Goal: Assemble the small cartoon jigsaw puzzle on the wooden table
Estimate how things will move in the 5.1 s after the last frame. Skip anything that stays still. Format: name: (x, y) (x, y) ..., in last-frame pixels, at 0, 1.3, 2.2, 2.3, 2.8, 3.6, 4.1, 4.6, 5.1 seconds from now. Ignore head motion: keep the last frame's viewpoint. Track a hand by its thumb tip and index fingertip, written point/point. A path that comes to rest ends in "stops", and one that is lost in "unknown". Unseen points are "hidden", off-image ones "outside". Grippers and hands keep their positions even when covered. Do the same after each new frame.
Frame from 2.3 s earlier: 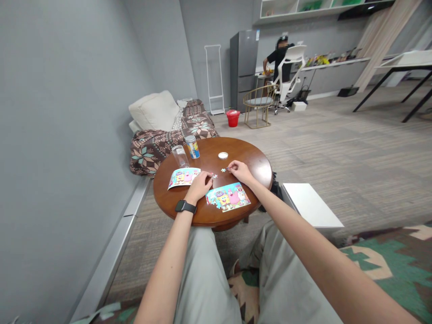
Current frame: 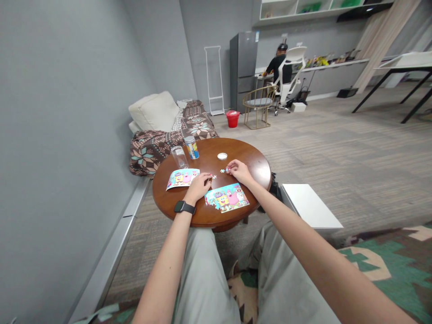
left hand: (209, 181)/(214, 178) (210, 181)/(209, 180) (205, 179)/(208, 177) (205, 179)/(208, 177) (205, 182)/(208, 178) (207, 177)/(209, 178) (207, 179)/(208, 176) (210, 178)/(208, 177) (209, 177)/(205, 176)

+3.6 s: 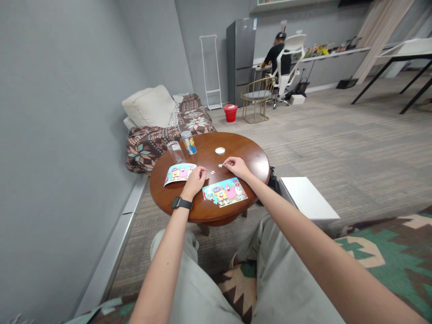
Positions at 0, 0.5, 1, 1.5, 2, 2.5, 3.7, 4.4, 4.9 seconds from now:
red and pink jigsaw piece: (204, 173) (203, 172) (206, 173) (205, 172) (206, 172) (206, 174) (206, 174) (213, 177) (211, 177)
left hand: (204, 173)/(206, 173) (205, 175)/(205, 171) (208, 173)/(206, 173) (206, 172)/(203, 171) (203, 172)/(205, 172) (204, 174)/(209, 171) (207, 176)/(207, 174) (212, 179)/(214, 179) (211, 179)/(211, 181)

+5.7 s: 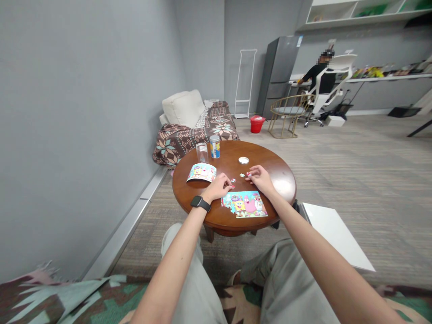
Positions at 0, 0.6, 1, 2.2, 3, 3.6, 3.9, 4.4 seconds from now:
right hand: (247, 176)/(251, 171) (250, 175)/(247, 175) (249, 175)/(251, 174) (246, 175)/(251, 176) (248, 173)/(246, 175) (250, 176)/(255, 180) (248, 176)/(252, 177) (249, 173)/(245, 174)

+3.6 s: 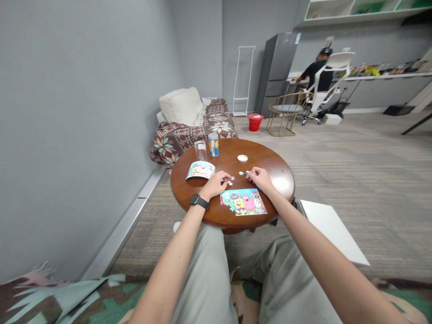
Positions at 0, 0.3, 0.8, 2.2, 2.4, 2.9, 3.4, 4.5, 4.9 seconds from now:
right hand: (249, 174)/(254, 177) (247, 173)/(251, 174) (248, 171)/(244, 171) (247, 173)/(246, 173) stops

